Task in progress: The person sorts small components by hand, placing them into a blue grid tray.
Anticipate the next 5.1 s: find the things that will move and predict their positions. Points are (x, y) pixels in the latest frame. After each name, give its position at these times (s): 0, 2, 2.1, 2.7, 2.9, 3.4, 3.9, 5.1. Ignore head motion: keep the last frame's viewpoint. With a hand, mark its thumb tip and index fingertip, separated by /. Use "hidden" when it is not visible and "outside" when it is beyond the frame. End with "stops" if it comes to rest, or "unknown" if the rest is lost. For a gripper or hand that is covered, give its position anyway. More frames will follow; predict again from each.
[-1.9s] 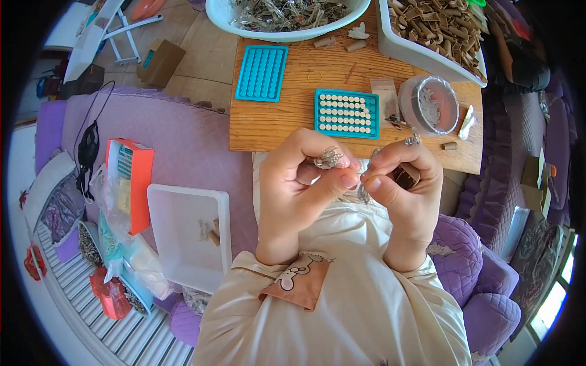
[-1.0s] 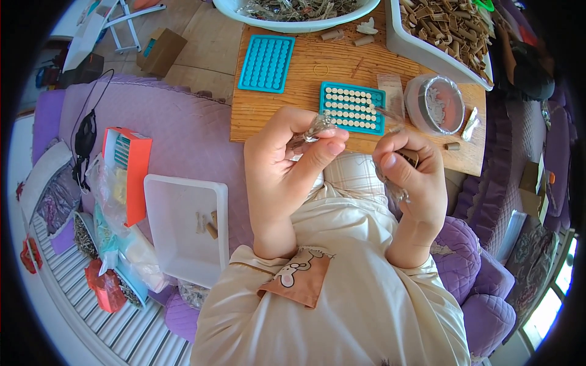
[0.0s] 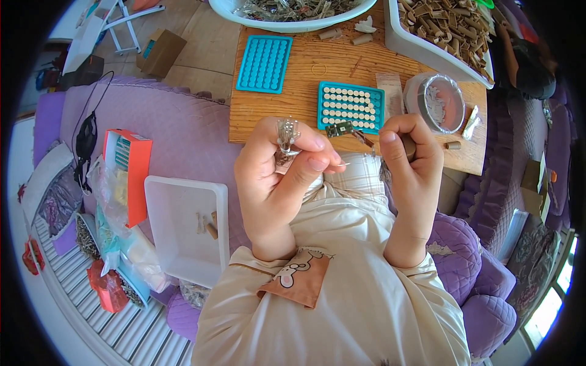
LED wire bundle with circuit board: (287, 139) (277, 145) (266, 141) (282, 114) (288, 113) (299, 110) (294, 126) (304, 98)
LED wire bundle with circuit board: (385, 165) (370, 161) (369, 163) (359, 167) (355, 168) (350, 162) (365, 166) (363, 139)
brown cork-shaped casing base: (407, 146) (389, 142) (389, 141) (380, 148) (382, 150) (383, 144) hidden (402, 151)
left hand: (324, 155)/(309, 148) (334, 141)/(333, 134) (318, 142)/(316, 136) (313, 112)/(311, 101) (320, 113)/(319, 102) (324, 113)/(323, 105) (342, 137)/(323, 129) (325, 94)/(318, 87)
right hand: (384, 133)/(384, 136) (365, 131)/(362, 132) (365, 132)/(361, 133) (356, 134)/(353, 138) (356, 133)/(354, 138) (358, 129)/(355, 134) (365, 129)/(362, 133) (377, 134)/(374, 139)

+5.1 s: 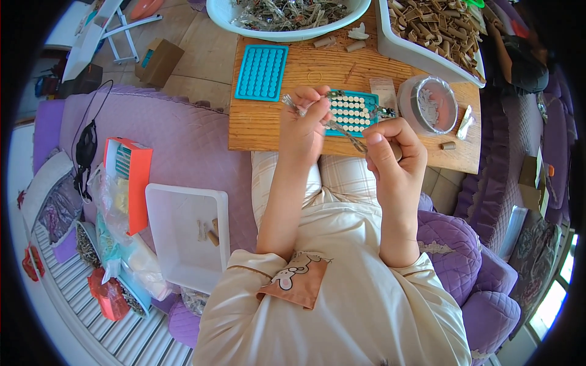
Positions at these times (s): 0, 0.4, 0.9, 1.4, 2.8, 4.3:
LED wire bundle with circuit board: (357, 142) (357, 140) (333, 127) (332, 138) (334, 137) (369, 148)
brown cork-shaped casing base: (395, 151) (389, 150) (376, 158) (364, 166) (399, 154) (371, 142)
left hand: (320, 101)/(313, 94) (303, 103)/(301, 93) (333, 131)/(325, 101) (330, 140)/(335, 123) (330, 138)/(326, 122) (375, 157)/(374, 135)
right hand: (370, 136)/(368, 140) (366, 138)/(364, 139) (348, 149)/(352, 146) (334, 167)/(346, 158) (425, 127)/(424, 105) (422, 170)/(379, 75)

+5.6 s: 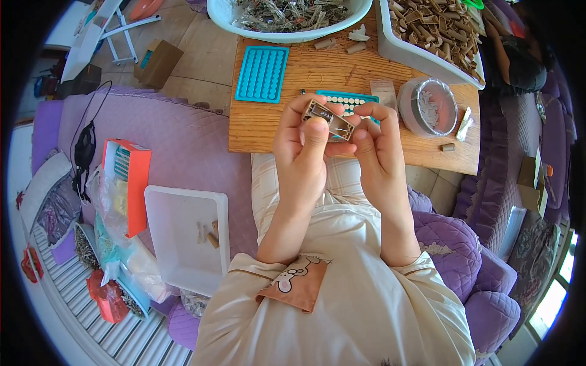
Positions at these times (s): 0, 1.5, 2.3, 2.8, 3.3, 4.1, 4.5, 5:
LED wire bundle with circuit board: (322, 117) hidden (321, 134) (321, 138) (319, 137) (330, 143) stops
brown cork-shaped casing base: (329, 121) (346, 112) (322, 135) (322, 139) (319, 137) (331, 146) stops
left hand: (315, 116)/(321, 97) (356, 122)/(349, 101) (322, 129)/(324, 115) (317, 133)/(323, 116) (315, 133)/(320, 116) (331, 140)/(335, 124) (329, 143)/(336, 130) (331, 143)/(336, 129)
right hand: (355, 130)/(357, 114) (344, 120)/(344, 106) (371, 112)/(372, 98) (371, 110)/(370, 104) (370, 111)/(370, 101) (341, 138)/(340, 126) (374, 117)/(375, 109) (374, 122)/(374, 119)

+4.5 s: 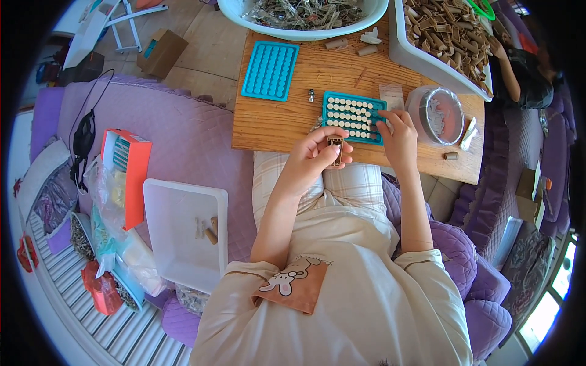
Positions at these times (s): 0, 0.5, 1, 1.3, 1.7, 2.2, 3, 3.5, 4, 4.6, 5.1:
LED wire bundle with circuit board: (335, 149) (337, 149) hidden hidden hidden hidden hidden hidden hidden (331, 139) (317, 122)
brown cork-shaped casing base: (335, 151) (337, 151) (341, 148) (339, 147) (345, 149) (352, 151) (350, 149) (338, 149) (335, 144) (331, 139) (317, 122)
brown cork-shaped casing cover: hidden hidden hidden hidden hidden hidden hidden hidden hidden (441, 37) (362, 123)
left hand: (338, 146)/(345, 134) (339, 147)/(345, 133) (346, 149)/(351, 136) (341, 149)/(350, 143) (347, 149)/(355, 142) (355, 153)/(361, 139) (352, 155)/(353, 144) (345, 144)/(350, 136) unknown
right hand: (382, 122)/(383, 114) (383, 127)/(383, 124) (355, 152)/(352, 144) (387, 133)/(387, 123) (377, 130)/(379, 126) (365, 146)/(365, 142) (360, 153)/(364, 148) (380, 92)/(383, 86) (418, 20)/(424, 19) (437, 40)/(446, 35) (359, 134)/(360, 119)

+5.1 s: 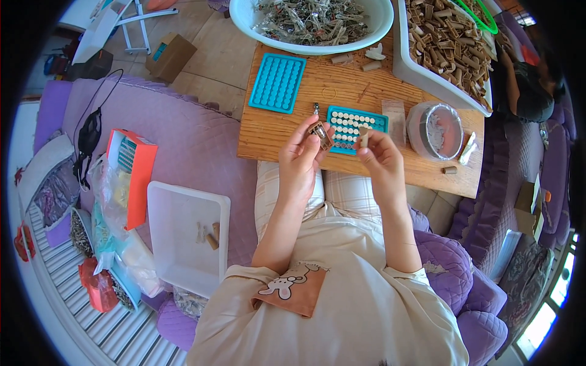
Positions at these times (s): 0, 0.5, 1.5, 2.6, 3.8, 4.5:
LED wire bundle with circuit board: (320, 135) (335, 150) (341, 145) (315, 157) hidden hidden
brown cork-shaped casing base: (320, 135) (335, 151) (348, 179) (289, 144) (320, 151) (320, 153)
brown cork-shaped casing cover: (363, 137) (364, 147) (349, 173) (291, 143) (322, 151) (322, 152)
left hand: (317, 136)/(316, 117) (336, 159)/(332, 131) (362, 193)/(358, 159) (276, 138)/(299, 125) (315, 148)/(323, 131) (315, 148)/(324, 132)
right hand: (360, 148)/(362, 133) (358, 163)/(362, 143) (341, 187)/(356, 170) (437, 127)/(436, 123) (448, 122)/(447, 122) (455, 131)/(449, 123)

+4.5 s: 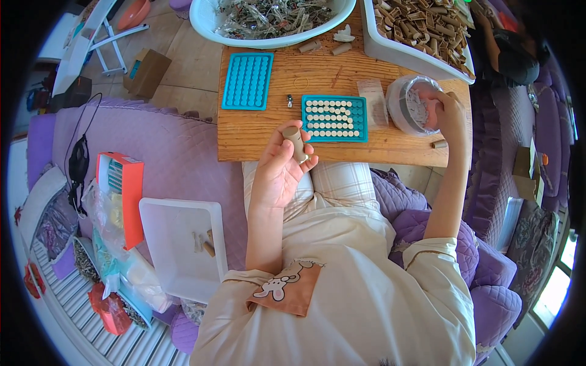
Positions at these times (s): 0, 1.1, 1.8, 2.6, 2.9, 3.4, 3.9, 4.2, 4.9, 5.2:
LED wire bundle with circuit board: hidden (348, 191) (339, 189) (347, 187) (346, 185) (329, 146) (330, 157) (317, 148) (179, 232) hidden
brown cork-shaped casing base: (295, 145) (334, 159) (328, 158) (338, 149) (338, 148) (359, 167) (352, 199) (341, 182) (198, 244) hidden
brown cork-shaped casing cover: (297, 144) (336, 158) (330, 157) (340, 149) (340, 147) (362, 167) (354, 197) (344, 180) (199, 244) hidden
small clear plastic pull tab: hidden (334, 136) (325, 139) (339, 130) (339, 128) (343, 156) (346, 188) (340, 172) hidden hidden
left hand: (288, 141)/(297, 123) (315, 147)/(340, 139) (313, 143)/(333, 135) (320, 132)/(341, 129) (320, 132)/(342, 122) (361, 193)/(358, 201) (373, 233)/(366, 156) (361, 214)/(354, 159) (198, 237)/(194, 243) (211, 242)/(204, 248)
right hand: (439, 102)/(431, 95) (345, 141)/(345, 137) (333, 140)/(332, 140) (345, 130)/(344, 130) (345, 132)/(342, 128) (393, 168)/(358, 180) (357, 210)/(334, 192) (336, 198)/(324, 170) (417, 38)/(414, 34) (408, 32)/(399, 21)

